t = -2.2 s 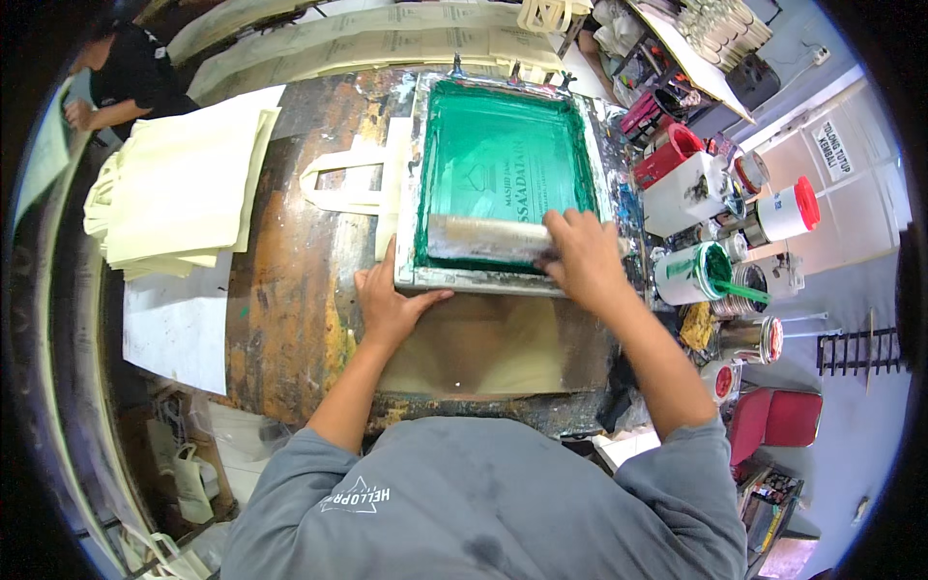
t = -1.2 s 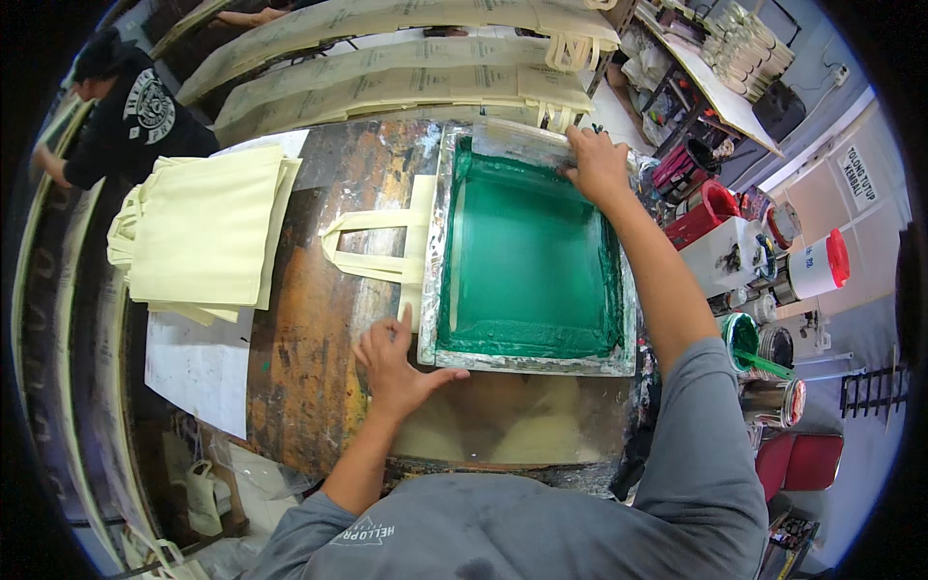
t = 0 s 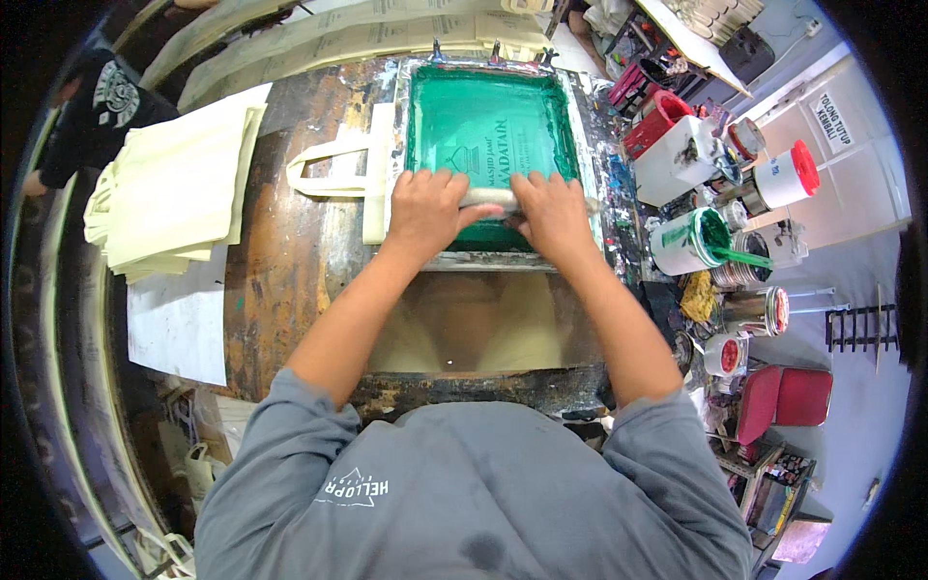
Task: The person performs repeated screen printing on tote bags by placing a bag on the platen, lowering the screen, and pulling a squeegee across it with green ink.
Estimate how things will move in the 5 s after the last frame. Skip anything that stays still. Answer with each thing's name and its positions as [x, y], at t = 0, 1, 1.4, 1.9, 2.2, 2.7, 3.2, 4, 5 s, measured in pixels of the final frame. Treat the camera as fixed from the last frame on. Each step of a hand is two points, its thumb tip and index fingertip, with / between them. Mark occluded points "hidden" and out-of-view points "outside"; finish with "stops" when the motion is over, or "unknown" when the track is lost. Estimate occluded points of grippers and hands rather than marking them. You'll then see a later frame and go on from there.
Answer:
screen printing frame with green ink: [489, 157] [462, 57] [459, 50] [463, 62] [469, 67] [466, 52] [463, 43] [481, 40] [517, 38]
wooden squeegee: [493, 200] [487, 14] [504, 4] [494, 25] [507, 32] [492, 11] [493, 3] outside hidden
cream tote bag: [377, 174] [472, 165] [396, 148] [161, 266] [89, 321] [89, 321] [89, 321] hidden hidden
cream tote bag: hidden hidden hidden hidden hidden [169, 183] [165, 173] [321, 164] [479, 179]
left hand: [495, 220]/[455, 193] [402, 226]/[363, 206] [289, 127]/[270, 115] [88, 284]/[81, 287] [133, 258]/[105, 264] [227, 212]/[200, 193] [185, 187]/[182, 195] [413, 178]/[415, 178] [486, 143]/[478, 89]
right hand: [524, 223]/[519, 192] [529, 15]/[583, 15] [547, 12]/[597, 28] [548, 29]/[592, 35] [554, 34]/[602, 41] [543, 12]/[591, 25] [533, 3]/[581, 19] outside/[575, 2] outside

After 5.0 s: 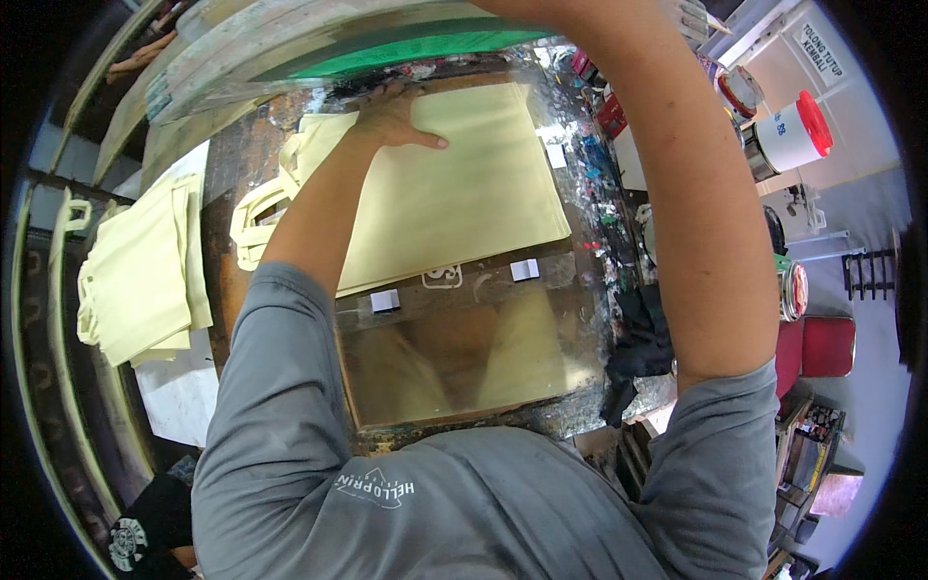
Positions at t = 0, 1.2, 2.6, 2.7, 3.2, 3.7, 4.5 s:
screen printing frame with green ink: [392, 46] [396, 159] [431, 182] [431, 182] [431, 182] [431, 182] [368, 174]
wooden squeegee: hidden [397, 113] [428, 83] [414, 81] [432, 117] [444, 221] [397, 103]
cream tote bag: [442, 186] [297, 206] stops
left hand: [439, 148]/[419, 87] [329, 229]/[282, 172] [402, 198]/[343, 134] [414, 107]/[364, 69] [438, 123]/[387, 123] [456, 243]/[403, 227] [341, 246]/[271, 216]
right hand: outside [431, 125]/[477, 73] [456, 95]/[447, 59] [446, 97]/[436, 60] [461, 130]/[460, 98] [484, 239]/[481, 203] [406, 121]/[485, 69]

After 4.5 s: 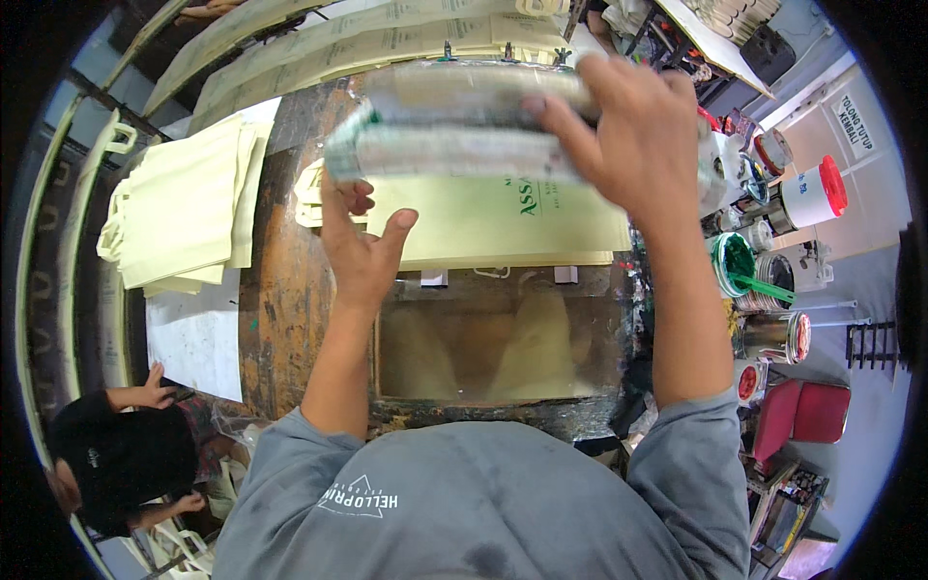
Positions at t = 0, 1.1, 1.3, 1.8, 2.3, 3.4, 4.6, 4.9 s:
screen printing frame with green ink: [486, 142] [521, 100] [485, 92] [500, 66] [530, 52] [499, 166] [503, 170] [504, 174]
wooden squeegee: [515, 96] [523, 40] [498, 35] hidden hidden [508, 164] [519, 231] [507, 155]
cream tote bag: [500, 217] [255, 220] [212, 263] [244, 318] [244, 318] hidden hidden hidden
cream tote bag: hidden [499, 235] [499, 235] [504, 187] [520, 183] [377, 190] stops
left hand: [417, 210]/[351, 170] [149, 260]/[144, 261] [127, 313]/[116, 336] [409, 266]/[420, 247] [506, 262]/[500, 210] [437, 245]/[396, 211] [450, 309]/[391, 247] [448, 312]/[390, 251]
right hand: [524, 111]/[584, 89] [528, 49]/[585, 37] [518, 41]/[576, 30] outside/[574, 15] outside/[583, 1] [555, 185]/[545, 128] [550, 239]/[549, 212] [533, 168]/[532, 140]

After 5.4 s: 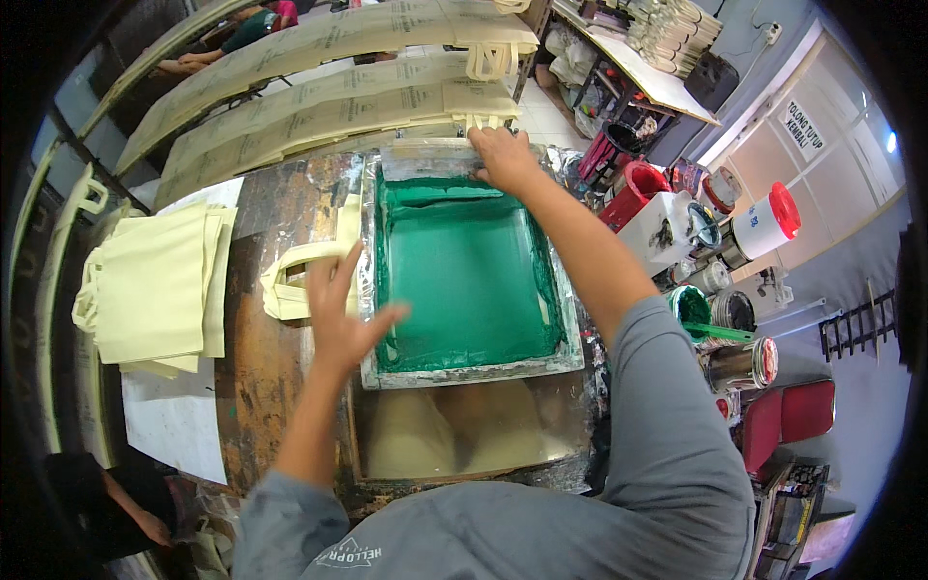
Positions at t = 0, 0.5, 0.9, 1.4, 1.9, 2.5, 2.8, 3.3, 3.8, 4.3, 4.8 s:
screen printing frame with green ink: [467, 264] [467, 264] [467, 264] [455, 267] [411, 242] [428, 181] [437, 197] [451, 175] [436, 179] [451, 277] [447, 263]
wooden squeegee: [452, 157] [447, 194] [464, 308] [467, 353] [434, 196] [440, 120] [444, 138] [451, 198] [456, 240] [459, 269] [463, 333]
cream tote bag: [345, 239] [345, 239] [345, 239] [345, 239] [345, 239] [427, 284] [295, 301] outside stops
cream tote bag: hidden hidden hidden hidden hidden hidden [483, 309] [483, 309] [448, 288] [336, 284] [336, 284]
left hand: [412, 312]/[357, 244] [446, 198]/[404, 189] [456, 313]/[409, 303] [397, 391]/[356, 350] [371, 312]/[295, 273] [314, 293]/[305, 297] [149, 313]/[148, 312] [343, 341]/[315, 298] [522, 390]/[503, 324] [408, 373]/[353, 326] [421, 399]/[352, 346]
right hand: [478, 176]/[473, 142] [477, 203]/[470, 181] [494, 313]/[485, 288] [475, 378]/[493, 343] [480, 219]/[532, 179] [464, 130]/[528, 111] [458, 142]/[529, 131] [446, 98]/[502, 87] [449, 91]/[497, 84] [497, 292]/[503, 253] [499, 341]/[494, 319]

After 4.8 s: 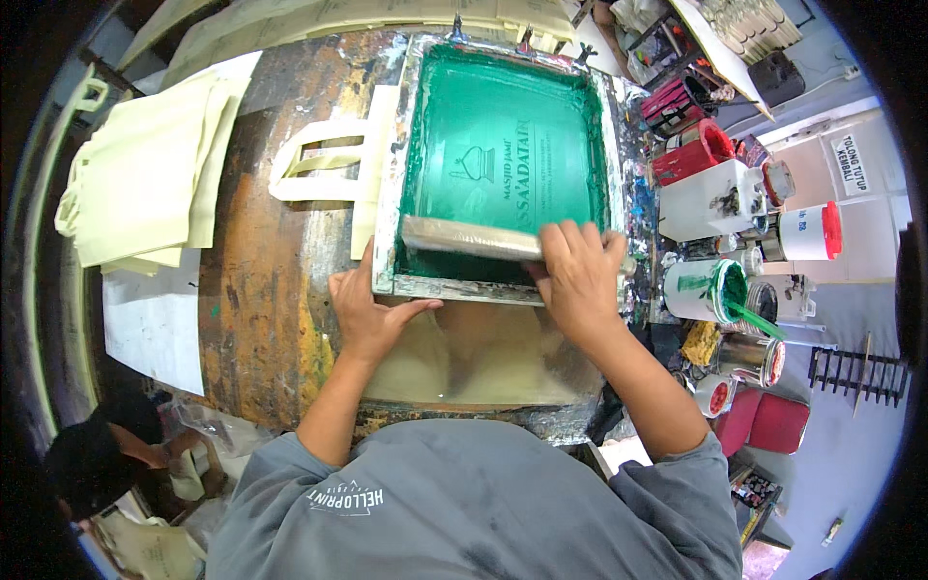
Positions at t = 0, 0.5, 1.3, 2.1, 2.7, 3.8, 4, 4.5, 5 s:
screen printing frame with green ink: [506, 162] [509, 170] [514, 173] [514, 173] [522, 137] [560, 69] [558, 43] [562, 49] [540, 74]
wooden squeegee: [505, 244] [515, 86] [507, 77] [508, 223] [540, 150] outside outside outside [569, 15]
cream tote bag: [373, 171] [373, 171] [373, 171] [373, 171] [373, 171] [243, 160] [163, 178] [233, 171] [233, 171]
cream tote bag: hidden hidden hidden hidden hidden [586, 219] [586, 219] [507, 178] [381, 142]
left hand: [440, 309]/[374, 235] [436, 305]/[371, 234] [507, 78]/[460, 61] [496, 256]/[450, 209] [373, 190]/[342, 158] [104, 175]/[107, 174] [64, 243]/[53, 247] [531, 331]/[530, 254] [425, 193]/[343, 122]
right hand: [541, 261]/[544, 236] [539, 107]/[540, 83] [531, 98]/[537, 68] [526, 253]/[539, 223] [563, 183]/[625, 153] outside/[654, 43] outside/[661, 44] outside/[657, 26] [589, 34]/[646, 58]

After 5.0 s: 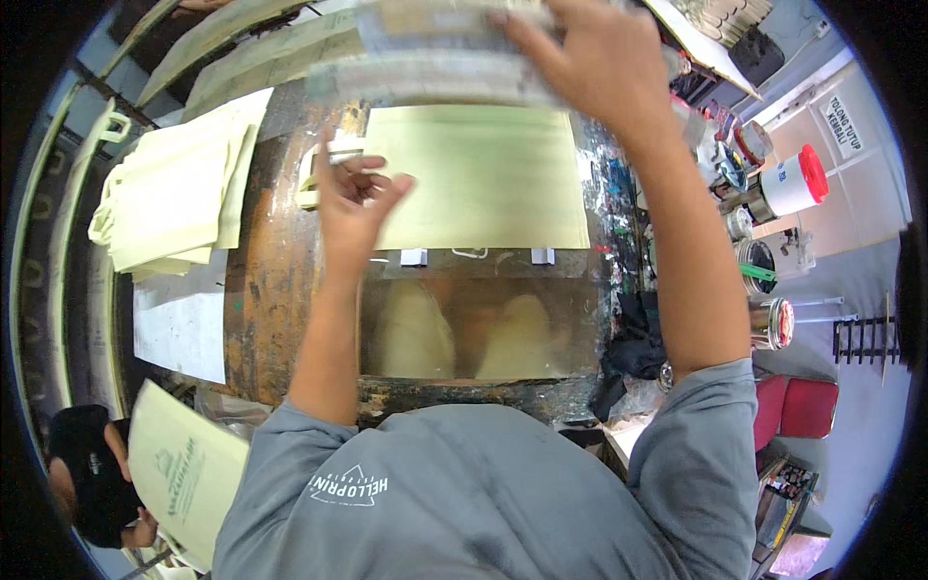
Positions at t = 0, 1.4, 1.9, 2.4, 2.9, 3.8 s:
screen printing frame with green ink: [478, 72] [486, 162] [486, 162] [486, 162] [485, 140] [450, 65]
wooden squeegee: [486, 23] [489, 84] [487, 132] [488, 215] [479, 173] [472, 6]
cream tote bag: [476, 177] [476, 177] [476, 177] [476, 177] [476, 177] [325, 170]
left hand: [407, 181]/[342, 133] [438, 174]/[404, 117] [490, 136]/[454, 124] [477, 243]/[447, 187] [402, 225]/[352, 182] [214, 144]/[210, 131]
right hand: [499, 33]/[558, 40] [512, 101]/[512, 70] [508, 146]/[510, 119] [513, 234]/[514, 203] [517, 195]/[525, 154] [527, 9]/[567, 3]

